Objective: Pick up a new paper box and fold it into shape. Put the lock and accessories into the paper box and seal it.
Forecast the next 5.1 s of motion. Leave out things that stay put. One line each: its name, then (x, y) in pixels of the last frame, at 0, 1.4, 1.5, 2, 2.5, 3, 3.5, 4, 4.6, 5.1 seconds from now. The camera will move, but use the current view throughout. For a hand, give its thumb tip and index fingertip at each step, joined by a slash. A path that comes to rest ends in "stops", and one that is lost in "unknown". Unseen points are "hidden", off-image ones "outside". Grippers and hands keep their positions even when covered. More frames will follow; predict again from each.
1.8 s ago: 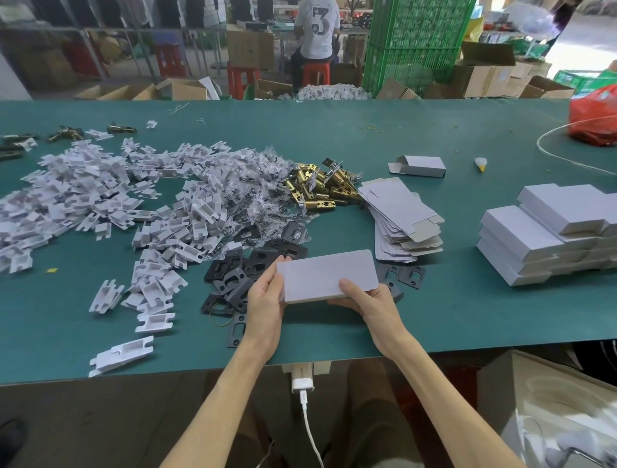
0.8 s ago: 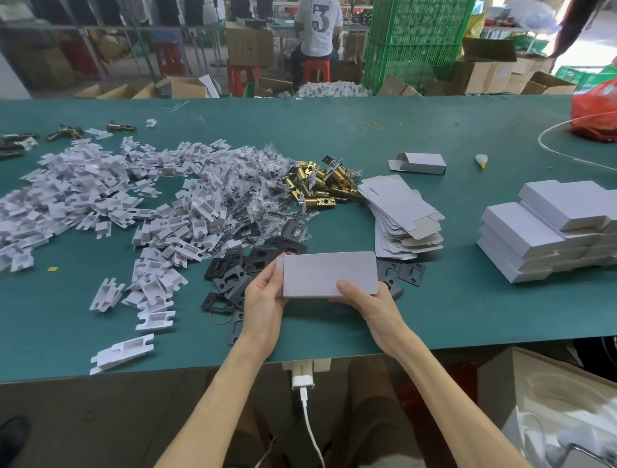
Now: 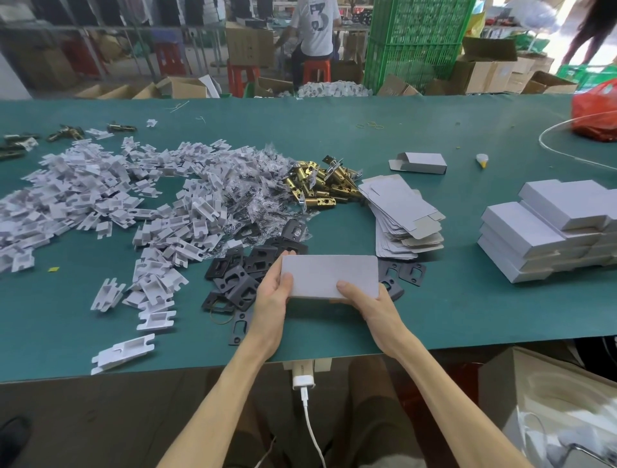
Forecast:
white paper box: (330, 277) (330, 290) (331, 294) (337, 274) (314, 273) (311, 251) (307, 248) (309, 248) (324, 268) (325, 270)
brass door latch: (320, 203) (320, 203) (320, 203) (320, 203) (320, 203) (320, 203) (320, 203) (332, 196) (354, 185) (323, 232)
left hand: (293, 272)/(298, 254) (303, 272)/(321, 268) (301, 274)/(319, 269) (310, 269)/(324, 270) (319, 282)/(314, 268) (311, 255)/(312, 251) (303, 251)/(305, 248) (309, 250)/(304, 247) (328, 279)/(320, 254) (326, 279)/(321, 254)
right hand: (338, 283)/(334, 278) (311, 312)/(324, 263) (316, 308)/(320, 278) (326, 292)/(333, 271) (331, 281)/(330, 264) (344, 276)/(338, 271) (333, 226)/(339, 199) (322, 218)/(327, 210) (375, 165)/(375, 172) (322, 209)/(334, 200)

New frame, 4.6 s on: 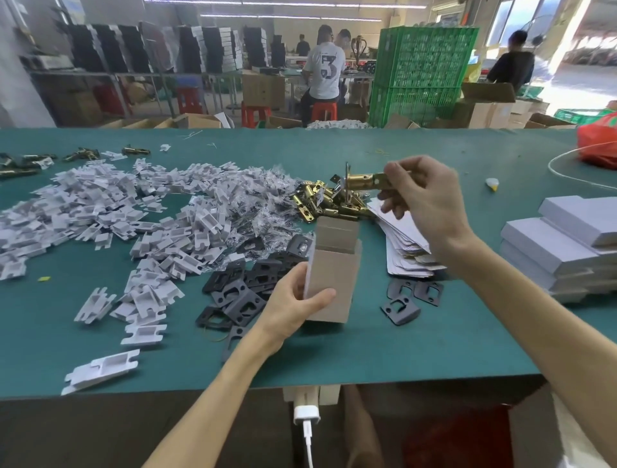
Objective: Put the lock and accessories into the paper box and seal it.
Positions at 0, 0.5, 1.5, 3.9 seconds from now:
brass door latch: (366, 181) (333, 231) hidden hidden
right hand: (388, 165)/(389, 173) (332, 211)/(344, 202) (316, 239)/(333, 244) (233, 244)/(238, 219)

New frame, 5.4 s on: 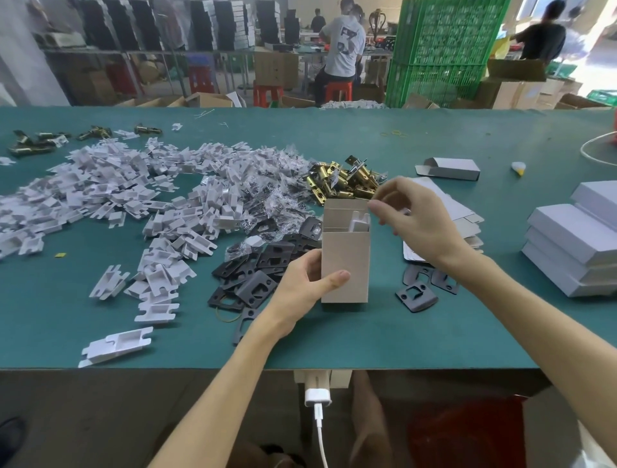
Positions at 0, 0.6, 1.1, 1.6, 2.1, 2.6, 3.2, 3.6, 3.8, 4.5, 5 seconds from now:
white paper box: (346, 263) (329, 254) (337, 260) (341, 265) (341, 265) (341, 265) (336, 259) (351, 267) (347, 264) stops
left hand: (346, 271)/(339, 250) (326, 247)/(334, 250) (337, 260)/(331, 246) (343, 264)/(334, 251) (341, 268)/(334, 254) (344, 265)/(336, 254) (339, 268)/(329, 246) (353, 285)/(353, 260) (351, 285)/(351, 260) (346, 284)/(343, 268) (349, 285)/(339, 274)
right hand: (368, 204)/(373, 203) (311, 215)/(317, 217) (327, 225)/(328, 226) (333, 247)/(336, 239) (330, 253)/(341, 247) (331, 251)/(347, 242) (387, 214)/(382, 217) (365, 268)/(363, 254) (350, 251)/(344, 238) (368, 209)/(370, 236) (345, 291)/(353, 268)

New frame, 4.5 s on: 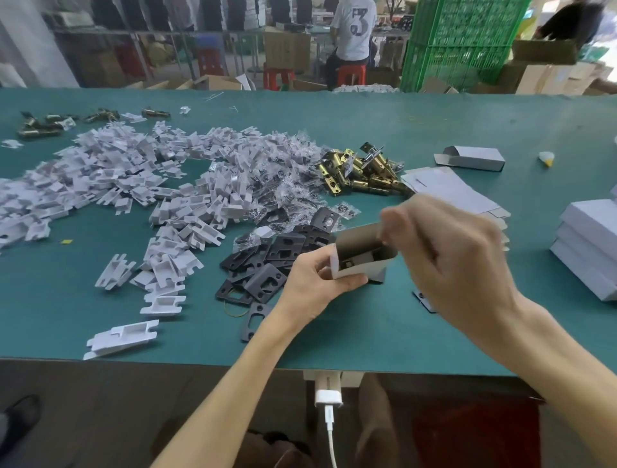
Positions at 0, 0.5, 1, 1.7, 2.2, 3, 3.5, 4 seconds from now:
white paper box: (363, 257) (362, 258) (361, 257) (362, 260) (366, 263) (326, 236) (316, 230) (333, 238)
left hand: (359, 280)/(357, 263) (363, 281)/(352, 269) (368, 281)/(369, 257) (365, 267)/(361, 254) (366, 272)/(363, 255) (330, 233)/(329, 236) (318, 230)/(321, 230) (337, 240)/(331, 235)
right hand: (394, 203)/(392, 233) (360, 289)/(369, 264) (357, 283)/(351, 254) (372, 212)/(376, 209) (374, 191)/(385, 188) (367, 200)/(372, 190) (325, 214)/(327, 205) (359, 221)/(359, 214)

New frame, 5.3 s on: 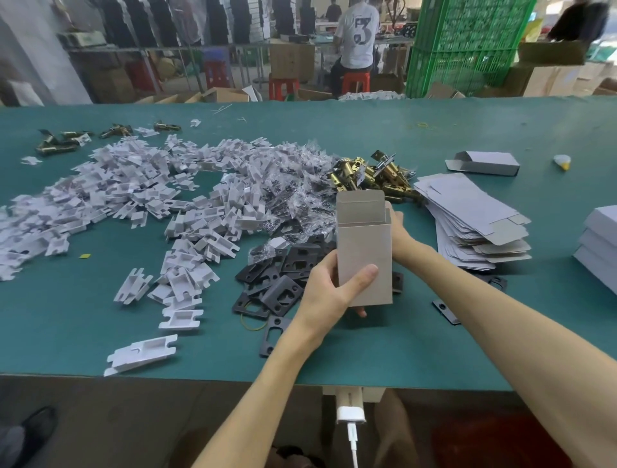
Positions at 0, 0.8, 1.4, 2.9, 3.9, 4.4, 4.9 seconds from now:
white paper box: (364, 259) (366, 262) (366, 262) (363, 260) (361, 257) (363, 270) (377, 299)
left hand: (372, 268)/(363, 254) (377, 270)/(367, 257) (376, 270)/(367, 256) (375, 268)/(364, 255) (374, 266)/(361, 250) (352, 252)/(343, 221) (352, 253)/(371, 262)
right hand: (365, 216)/(361, 210) (365, 207)/(369, 197) (363, 215)/(361, 225) (363, 183)/(355, 172) (373, 223)/(381, 196) (378, 256)/(384, 229) (384, 263)/(375, 259)

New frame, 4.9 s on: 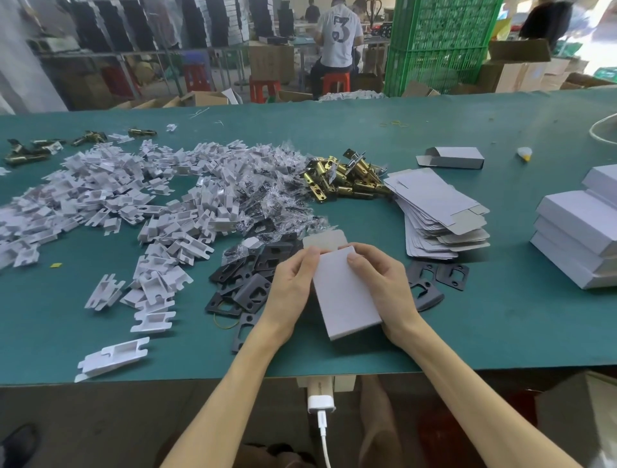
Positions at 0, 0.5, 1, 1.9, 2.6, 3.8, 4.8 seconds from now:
white paper box: (344, 291) (343, 291) (343, 290) (335, 270) (351, 267) (346, 265) (362, 262)
left hand: (318, 249)/(337, 257) (316, 249)/(333, 247) (318, 249)/(327, 236) (298, 238)/(310, 232) (318, 248)/(322, 235) (321, 260)/(312, 232) (323, 254)/(336, 244)
right hand: (349, 256)/(341, 253) (350, 255)/(338, 251) (348, 252)/(336, 244) (336, 263)/(334, 236) (363, 246)/(365, 250) (355, 250)/(363, 249) (356, 281)/(363, 238)

